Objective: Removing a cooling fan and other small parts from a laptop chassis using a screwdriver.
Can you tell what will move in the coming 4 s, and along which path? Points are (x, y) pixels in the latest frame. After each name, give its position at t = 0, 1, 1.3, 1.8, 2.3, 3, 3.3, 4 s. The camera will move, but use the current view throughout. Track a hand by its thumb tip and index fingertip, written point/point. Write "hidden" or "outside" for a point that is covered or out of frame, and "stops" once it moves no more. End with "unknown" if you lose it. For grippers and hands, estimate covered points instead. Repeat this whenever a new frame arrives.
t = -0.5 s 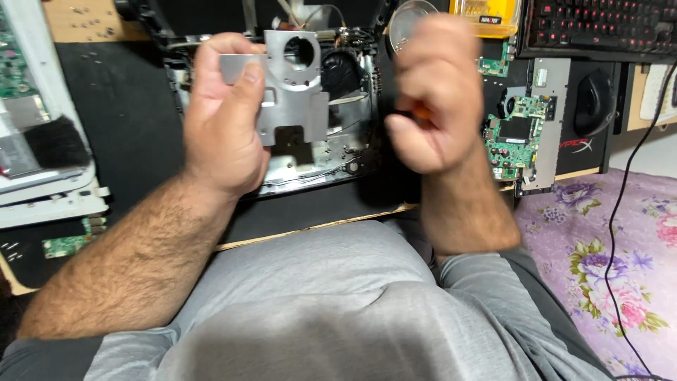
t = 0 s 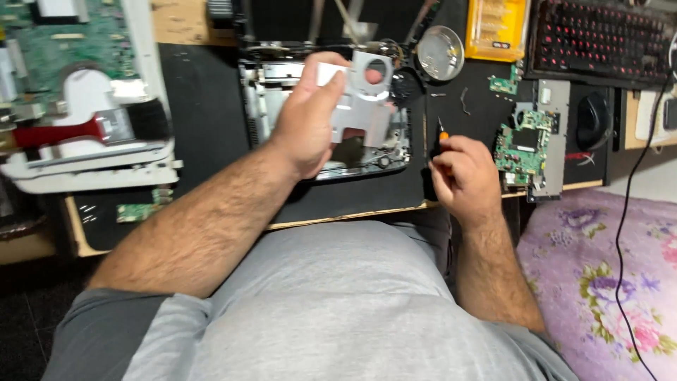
grey metal heatsink plate: (360, 101) (394, 113) (392, 121) (375, 124) (372, 122) (375, 151) stops
orange-handled screwdriver: (444, 140) (445, 160) stops
red-handled paintbrush: (76, 129) (76, 129) (76, 129) (72, 144) (310, 318) (424, 206) (409, 200) (452, 232)
left hand: (341, 71)/(344, 68) (370, 81)/(401, 80) (380, 91)/(407, 90) (346, 87)/(398, 105) (337, 82)/(390, 58) (333, 97)/(408, 107) (330, 107)/(414, 119) (318, 102)/(410, 110)
right hand: (434, 163)/(437, 159) (188, 321)/(183, 294) (104, 156)/(99, 146) (108, 152)/(75, 134) (300, 345)/(291, 322) (403, 224)/(396, 205) (382, 221)/(383, 206) (436, 239)/(434, 226)

